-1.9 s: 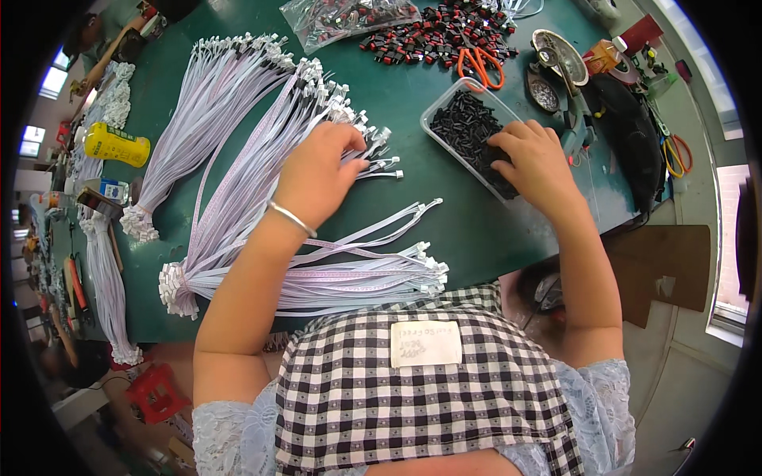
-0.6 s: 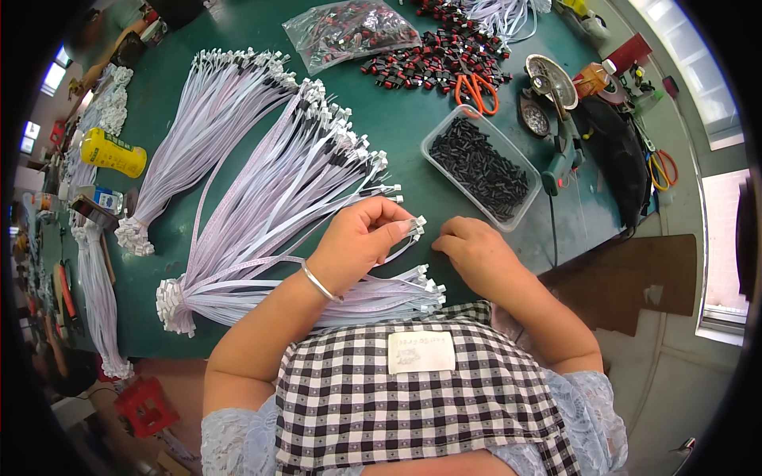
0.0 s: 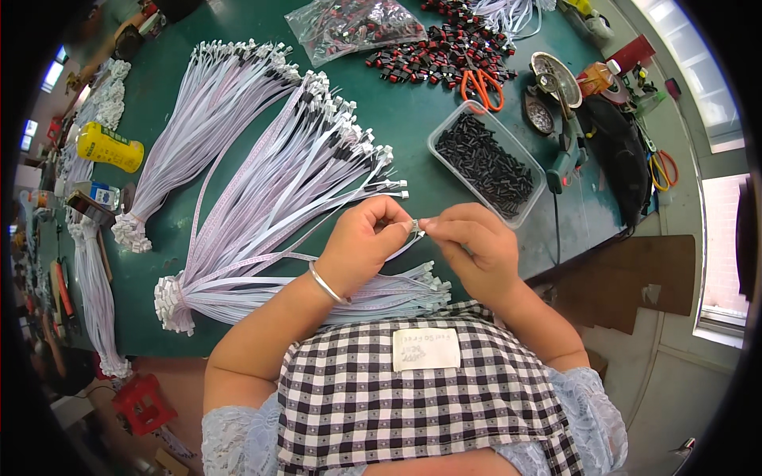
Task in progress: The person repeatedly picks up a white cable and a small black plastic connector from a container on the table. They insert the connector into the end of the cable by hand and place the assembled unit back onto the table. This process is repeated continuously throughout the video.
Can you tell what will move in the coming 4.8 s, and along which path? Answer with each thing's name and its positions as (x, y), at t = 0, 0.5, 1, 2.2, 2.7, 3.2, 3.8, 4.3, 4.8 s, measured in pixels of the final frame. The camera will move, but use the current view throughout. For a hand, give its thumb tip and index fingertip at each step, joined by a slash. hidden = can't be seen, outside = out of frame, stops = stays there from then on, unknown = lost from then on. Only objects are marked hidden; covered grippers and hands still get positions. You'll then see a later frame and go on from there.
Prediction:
white ribbon cable: (412, 227) (418, 229) (418, 230) (417, 230) (415, 234) (412, 244) (397, 158) (370, 198) (370, 198)
small black connector sleeve: (421, 225) (433, 220) (430, 224) (424, 225) (422, 233) (419, 238) (404, 148) hidden hidden
left hand: (409, 224)/(407, 227) (412, 233)/(413, 232) (412, 233)/(414, 232) (412, 236)/(412, 232) (408, 250)/(414, 228) (403, 255)/(415, 217) (388, 164)/(387, 149) (337, 257)/(347, 249) (333, 267)/(339, 255)
right hand: (435, 238)/(429, 226) (439, 227)/(438, 217) (439, 228)/(437, 219) (431, 231)/(433, 221) (433, 239)/(433, 232) (427, 244)/(429, 237) (447, 207)/(447, 165) (412, 285)/(405, 267) (394, 282)/(394, 278)

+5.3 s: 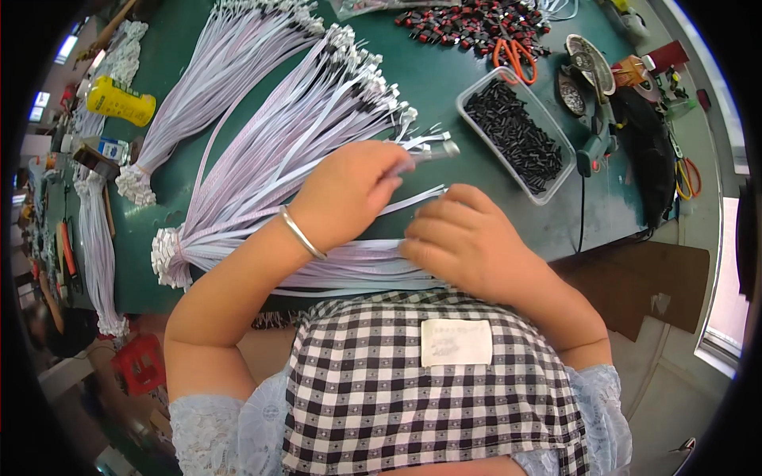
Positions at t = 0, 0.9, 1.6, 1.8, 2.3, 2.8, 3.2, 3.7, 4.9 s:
white ribbon cable: (417, 157) (413, 134) stops
white ribbon cable: hidden (429, 187) (407, 183) (409, 189) (408, 182) (409, 182) (406, 182) (428, 190) (415, 186)
small black connector sleeve: hidden hidden hidden hidden hidden (432, 187) (439, 195) (465, 163) (440, 184)
left hand: (397, 187)/(407, 172) (427, 189)/(430, 193) (432, 197)/(423, 184) (433, 200)/(425, 196) (426, 195)/(425, 192) (425, 199)/(424, 193) (430, 197)/(429, 197) (433, 194)/(435, 204) (426, 195)/(420, 188)
right hand: (430, 258)/(422, 247) (513, 142)/(511, 136) (449, 191)/(456, 187) (436, 198)/(439, 190) (443, 191)/(433, 172) (437, 191)/(431, 181) (447, 198)/(445, 189) (471, 170)/(475, 159) (445, 189)/(446, 178)

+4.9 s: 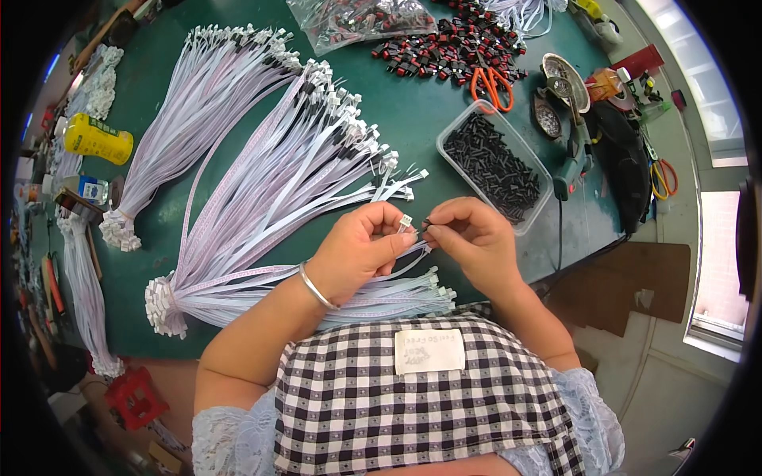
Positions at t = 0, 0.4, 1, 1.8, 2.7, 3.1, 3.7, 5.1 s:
white ribbon cable: (402, 228) (402, 228) (412, 235) (420, 167) (365, 216) stops
small black connector sleeve: (426, 225) (420, 230) (423, 236) (417, 159) hidden hidden hidden hidden
white ribbon cable: hidden hidden hidden (407, 252) (421, 251) (425, 249) (412, 241) (407, 228)
left hand: (413, 238)/(408, 230) (413, 237)/(408, 230) (409, 248)/(414, 229) (402, 167)/(395, 160) (390, 253)/(408, 240) (414, 256)/(423, 243) (413, 250)/(413, 244) (410, 236)/(415, 230)
right hand: (431, 230)/(432, 219) (426, 236)/(428, 226) (432, 235)/(432, 227) (475, 193)/(473, 158) (499, 174)/(511, 168) (492, 172)/(503, 165) (464, 229)/(467, 217) (435, 225)/(428, 213)

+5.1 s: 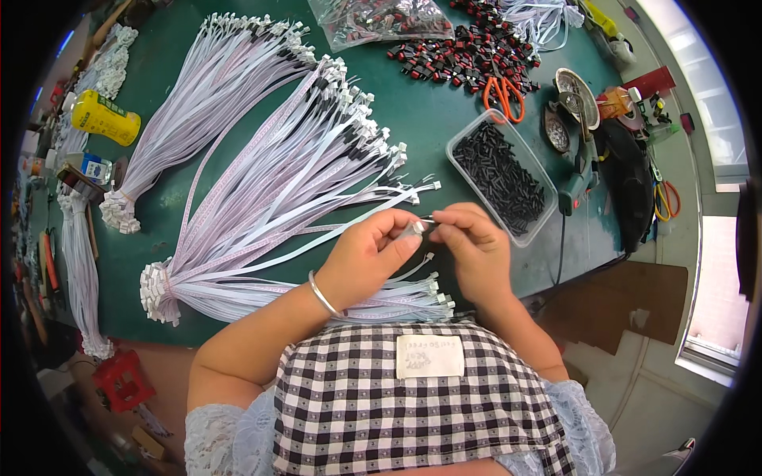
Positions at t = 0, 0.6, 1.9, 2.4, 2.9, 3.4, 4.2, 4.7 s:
white ribbon cable: (412, 230) (423, 246) (419, 244) (419, 246) (412, 259) (421, 244) (431, 224) (431, 224)
small black connector sleeve: (432, 223) (436, 240) (428, 240) (426, 242) (420, 251) hidden hidden hidden
left hand: (414, 239)/(419, 233) (417, 245)/(416, 243) (414, 244)/(414, 243) (414, 243)/(414, 241) (402, 269)/(413, 236) (406, 251)/(419, 225) (411, 260)/(408, 250) (417, 248)/(415, 239)
right hand: (439, 229)/(433, 217) (442, 245)/(444, 235) (436, 244)/(435, 236) (432, 246)/(432, 239) (431, 255)/(429, 249) (439, 253)/(435, 249) (512, 202)/(514, 192) (507, 189)/(506, 183)

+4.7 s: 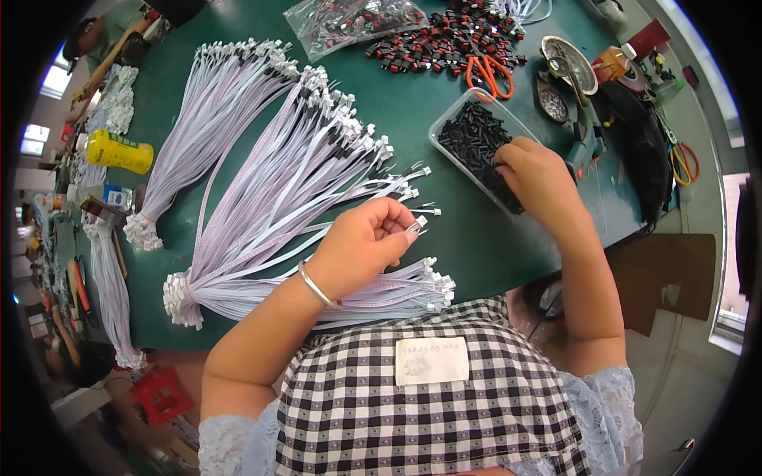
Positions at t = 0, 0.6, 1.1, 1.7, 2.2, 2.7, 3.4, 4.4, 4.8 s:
white ribbon cable: (413, 227) (398, 221) (415, 241) (412, 247) (409, 231) (404, 228) (406, 230) stops
small black connector sleeve: hidden hidden hidden (454, 238) (438, 213) (428, 230) (425, 231) (420, 239) (419, 237)
left hand: (412, 236)/(410, 228) (408, 229)/(418, 213) (409, 254)/(412, 229) (415, 255)/(413, 251) (410, 242)/(416, 236) (409, 240)/(412, 234) (409, 241)/(412, 230) (410, 247)/(411, 236) (408, 248)/(408, 244)
right hand: (505, 168)/(502, 162) (489, 204)/(479, 193) (466, 246)/(460, 236) (460, 246)/(456, 232) (445, 210)/(439, 199) (438, 229)/(434, 220) (434, 232)/(431, 223) (432, 240)/(430, 233) (429, 241)/(428, 234)

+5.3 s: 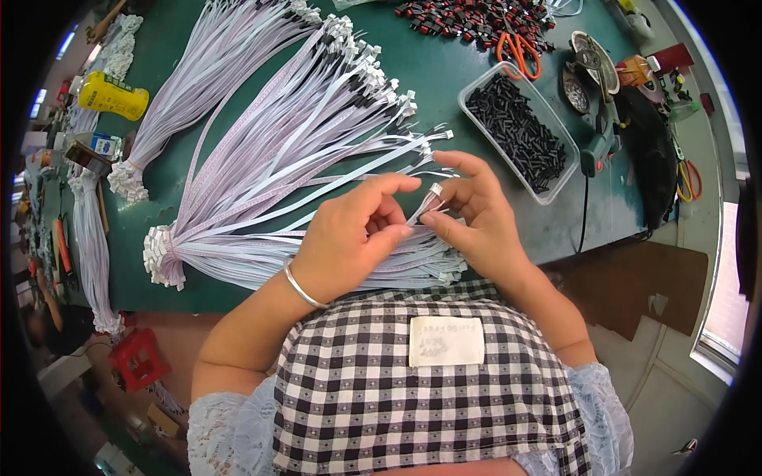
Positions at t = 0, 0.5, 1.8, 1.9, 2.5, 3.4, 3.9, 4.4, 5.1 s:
white ribbon cable: (421, 207) (406, 141) hidden hidden hidden hidden hidden hidden hidden
white ribbon cable: hidden (437, 228) (427, 194) (431, 197) (429, 201) (429, 201) (435, 210) (406, 113) hidden
small black connector sleeve: hidden hidden hidden hidden (451, 199) (444, 205) (429, 222) hidden hidden
white ribbon cable: hidden hidden hidden hidden hidden hidden hidden (420, 232) (420, 200)
left hand: (402, 233)/(410, 186) (391, 144)/(394, 133) (427, 207)/(427, 205) (429, 208)/(429, 205) (429, 212)/(427, 205) (428, 212)/(427, 205) (414, 225)/(421, 191) (393, 125)/(393, 111) (402, 212)/(411, 199)
right hand: (426, 219)/(435, 161) (533, 147)/(531, 129) (515, 191)/(503, 179) (483, 223)/(470, 210) (459, 202)/(458, 191) (453, 208)/(454, 200) (446, 211)/(449, 178) (505, 143)/(503, 123) (536, 150)/(533, 143)

